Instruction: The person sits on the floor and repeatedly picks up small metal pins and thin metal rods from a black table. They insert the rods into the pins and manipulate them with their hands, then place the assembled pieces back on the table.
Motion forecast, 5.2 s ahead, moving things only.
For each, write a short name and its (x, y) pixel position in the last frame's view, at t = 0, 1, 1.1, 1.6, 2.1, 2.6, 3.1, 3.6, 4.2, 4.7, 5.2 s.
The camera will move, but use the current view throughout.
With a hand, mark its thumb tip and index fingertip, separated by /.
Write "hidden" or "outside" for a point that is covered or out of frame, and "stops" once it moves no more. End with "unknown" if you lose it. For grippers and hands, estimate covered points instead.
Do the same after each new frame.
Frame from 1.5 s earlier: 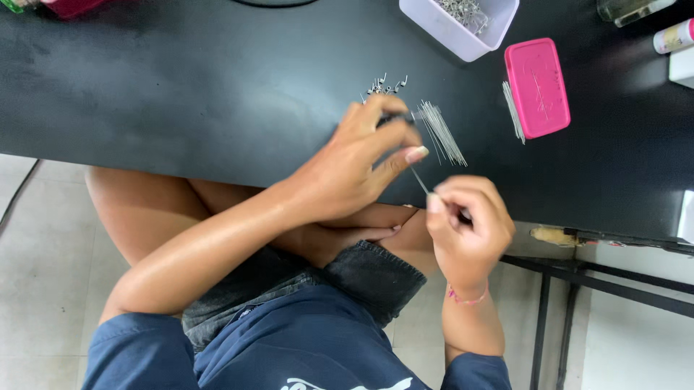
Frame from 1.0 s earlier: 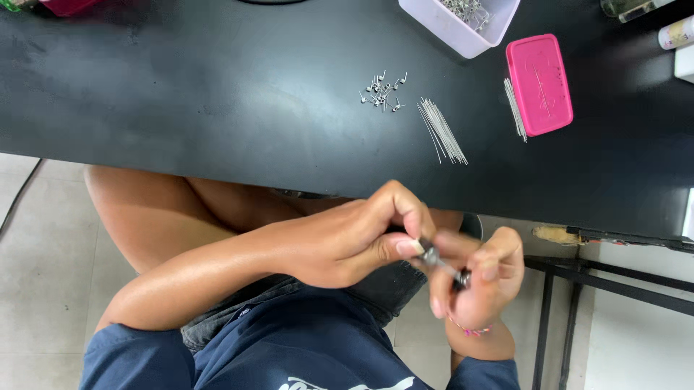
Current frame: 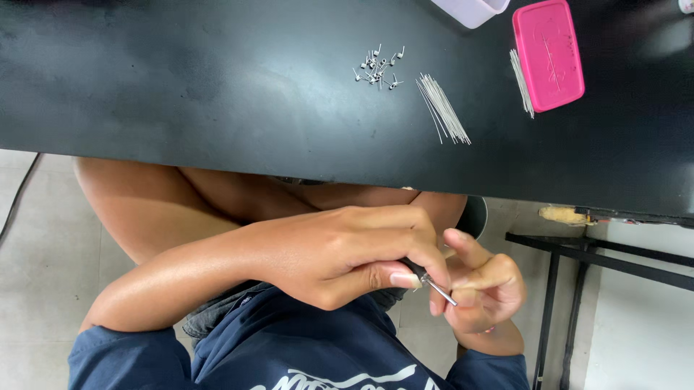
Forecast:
black-handled coiling tool with metal shaft: (413, 268) (422, 243) (407, 230) (394, 220) (416, 232) (425, 239) (400, 226) (397, 225) (394, 223) (394, 225) (394, 228)
black winding cap: hidden (457, 251) (459, 247) (444, 243) (458, 248) (463, 257) (449, 253) (443, 242) (457, 265) (442, 257) (456, 273)
thin metal wire: hidden (447, 200) (447, 192) hidden hidden hidden (432, 289) (454, 199) hidden hidden hidden
left hand: (408, 279)/(446, 285) (428, 254)/(447, 240) (428, 251)/(450, 234) (428, 232)/(407, 232) (427, 222)/(440, 222) (434, 227)/(433, 237) (426, 227)/(417, 235) (409, 213)/(424, 219) (417, 222)/(416, 241) (403, 214)/(410, 231) (421, 225)/(415, 250)
right hand: (462, 293)/(458, 289) (445, 266)/(482, 251) (445, 258)/(483, 237) (449, 208)/(453, 258) (439, 250)/(460, 251) (449, 267)/(467, 246) (471, 229)/(472, 223) (437, 259)/(453, 251) (436, 268)/(454, 224) (428, 263)/(445, 259) (451, 288)/(458, 234)

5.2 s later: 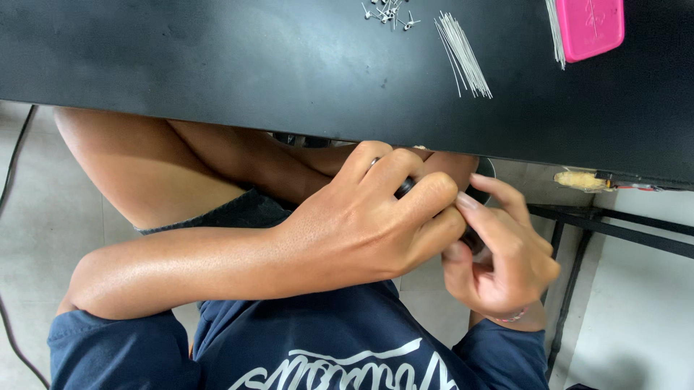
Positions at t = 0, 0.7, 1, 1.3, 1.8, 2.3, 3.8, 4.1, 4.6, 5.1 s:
black-handled coiling tool with metal shaft: (406, 187) (399, 180) (404, 188) (402, 190) (401, 185) (408, 195) (415, 50) (421, 124) (428, 249) (421, 233)
black winding cap: (472, 238) (466, 228) (469, 240) (469, 237) (469, 232) hidden hidden hidden hidden (470, 257)
thin metal wire: hidden hidden hidden hidden hidden hidden (426, 128) (455, 166) (457, 255) (466, 261)
left hand: (436, 184)/(429, 212) (423, 179)/(422, 209) (433, 184)/(433, 212) (438, 187)/(432, 214) (426, 186)/(416, 220) (442, 210)/(468, 203) (428, 101)/(430, 64) (419, 152)/(434, 145) (415, 226)/(415, 218) (428, 254)/(441, 243)
right hand: (466, 254)/(476, 196) (470, 229)/(491, 203) (482, 241)/(475, 193) (484, 247)/(465, 181) (477, 232)/(506, 191) (484, 227)/(475, 175) (443, 120)/(443, 141) (487, 195)/(476, 192) (488, 265)/(491, 256) (470, 268)/(470, 265)

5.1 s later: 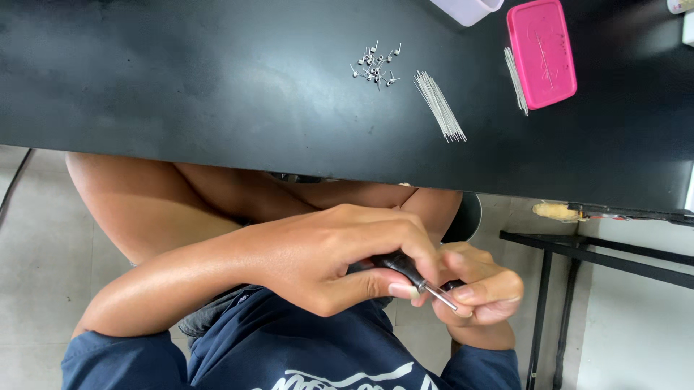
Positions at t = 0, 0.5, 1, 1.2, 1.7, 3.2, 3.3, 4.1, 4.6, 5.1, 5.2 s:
black-handled coiling tool with metal shaft: (403, 266) (401, 219) (407, 234) (409, 237) hidden (392, 224) (393, 226) (393, 228) (386, 224) (388, 230) (390, 232)
black winding cap: (452, 287) (453, 212) (460, 243) (454, 250) (441, 239) (453, 265) (453, 267) (452, 280) (449, 269) stops
thin metal wire: (446, 290) (438, 186) (437, 197) (436, 197) hidden hidden (441, 285) hidden hidden hidden hidden
left hand: (409, 284)/(422, 274) (404, 228)/(433, 211) (412, 243)/(424, 228) (413, 246)/(426, 231) (429, 241)/(412, 230) (418, 219)/(411, 241) (418, 221)/(414, 244) (416, 226)/(416, 252) (413, 221)/(409, 245) (413, 232)/(415, 256) (412, 231)/(428, 253)
right hand: (452, 297)/(453, 295) (464, 219)/(471, 203) (458, 252)/(471, 241) (449, 257)/(473, 246) (447, 203)/(439, 254) (439, 263)/(451, 227) (451, 268)/(440, 216) (476, 255)/(461, 222) (451, 287)/(446, 220) (472, 257)/(475, 218) (468, 258)/(458, 226)

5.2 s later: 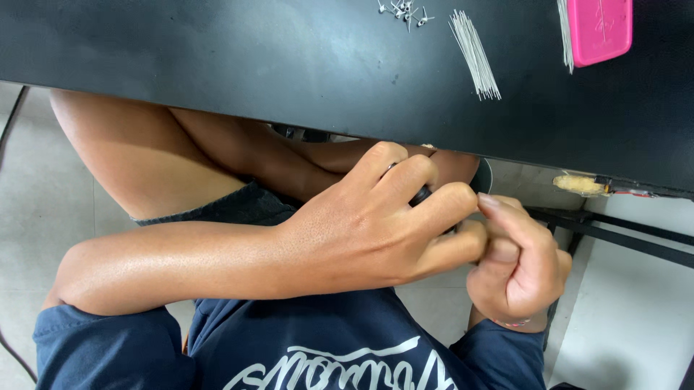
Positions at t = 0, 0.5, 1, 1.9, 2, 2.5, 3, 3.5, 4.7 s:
black-handled coiling tool with metal shaft: (421, 195) (415, 188) (417, 187) (426, 184) (427, 184) (441, 132) (456, 75) (456, 223) (456, 189)
black winding cap: (479, 242) (480, 245) (485, 236) (494, 222) (552, 195) (505, 91) (518, 183) (484, 242) (505, 196)
thin metal wire: hidden hidden hidden hidden hidden hidden (469, 135) (476, 227) (508, 145)
left hand: (449, 195)/(465, 222) (455, 196)/(442, 218) (452, 190)/(437, 221) (458, 220)/(490, 191) (434, 204)/(461, 157) (407, 61)/outside (458, 107)/(452, 100) (441, 207)/(435, 196) (459, 198)/(490, 178)
right hand: (501, 229)/(489, 193) (493, 268)/(475, 182) (502, 231)/(512, 187) (505, 250)/(515, 182) (520, 207)/(578, 179) (490, 63)/(493, 70) (477, 143)/(476, 152) (528, 231)/(520, 227) (506, 202)/(511, 183)

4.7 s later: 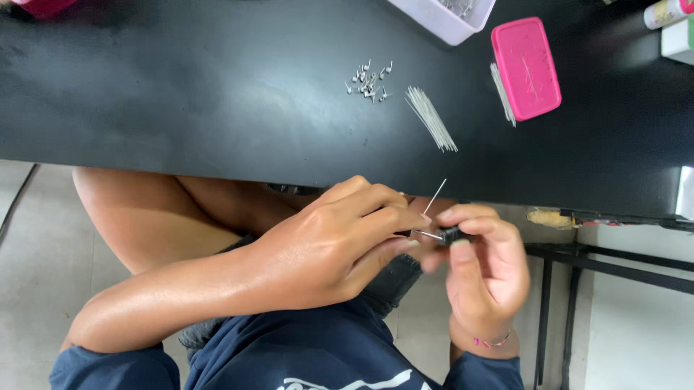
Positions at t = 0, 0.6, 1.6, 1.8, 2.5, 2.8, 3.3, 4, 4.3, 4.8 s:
black-handled coiling tool with metal shaft: (402, 232) (404, 247) (375, 217) (372, 214) (379, 223) (377, 228) (378, 228) (373, 224) (377, 230) (378, 230)
black winding cap: (455, 235) (445, 257) (440, 250) (434, 260) (442, 266) (441, 267) (439, 268) (441, 266) (443, 268) (446, 271)
thin metal wire: (435, 196) (429, 207) (439, 236) (441, 243) (439, 263) (438, 272) hidden hidden hidden hidden
left hand: (404, 238)/(427, 221) (408, 250)/(423, 237) (395, 215)/(397, 228) (395, 210)/(390, 236) (399, 223)/(394, 247) (400, 225)/(395, 244) (391, 227)/(388, 260) (399, 227)/(399, 242) (395, 228)/(390, 255) (406, 230)/(400, 247)
right hand: (457, 240)/(460, 224) (442, 268)/(460, 254) (425, 260)/(440, 253) (429, 269)/(451, 257) (436, 262)/(437, 231) (448, 277)/(426, 219) (455, 255)/(463, 230) (432, 293)/(441, 236) (443, 267)/(469, 234) (436, 273)/(435, 233)

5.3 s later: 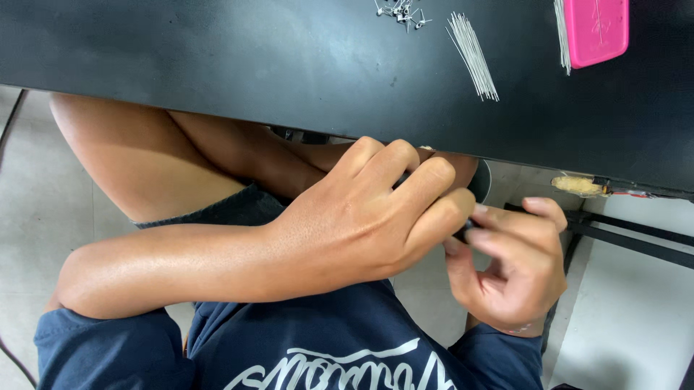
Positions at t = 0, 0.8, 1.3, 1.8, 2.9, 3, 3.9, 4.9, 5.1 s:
black-handled coiling tool with metal shaft: (402, 180) (425, 231) (413, 175) hidden (451, 88) (451, 128) (441, 229) (446, 197) (441, 198)
black winding cap: (464, 230) (476, 235) (538, 167) (497, 100) (506, 206) (489, 201) (481, 266) (503, 214) (496, 212)
thin metal wire: hidden hidden hidden hidden (466, 162) (493, 167) (459, 247) (488, 157) (481, 155)
left hand: (428, 178)/(430, 200) (476, 238)/(505, 227) (423, 190)/(450, 138) (408, 61)/outside (452, 122)/(453, 118) (445, 135)/(450, 110) (437, 217)/(433, 212) (452, 209)/(471, 188) (446, 207)/(468, 191)
right hand: (451, 232)/(470, 237) (499, 212)/(455, 174) (526, 178)/(560, 158) (489, 68)/(491, 77) (504, 179)/(479, 180) (515, 186)/(482, 194) (501, 246)/(502, 256) (512, 223)/(520, 198) (503, 225)/(508, 206)

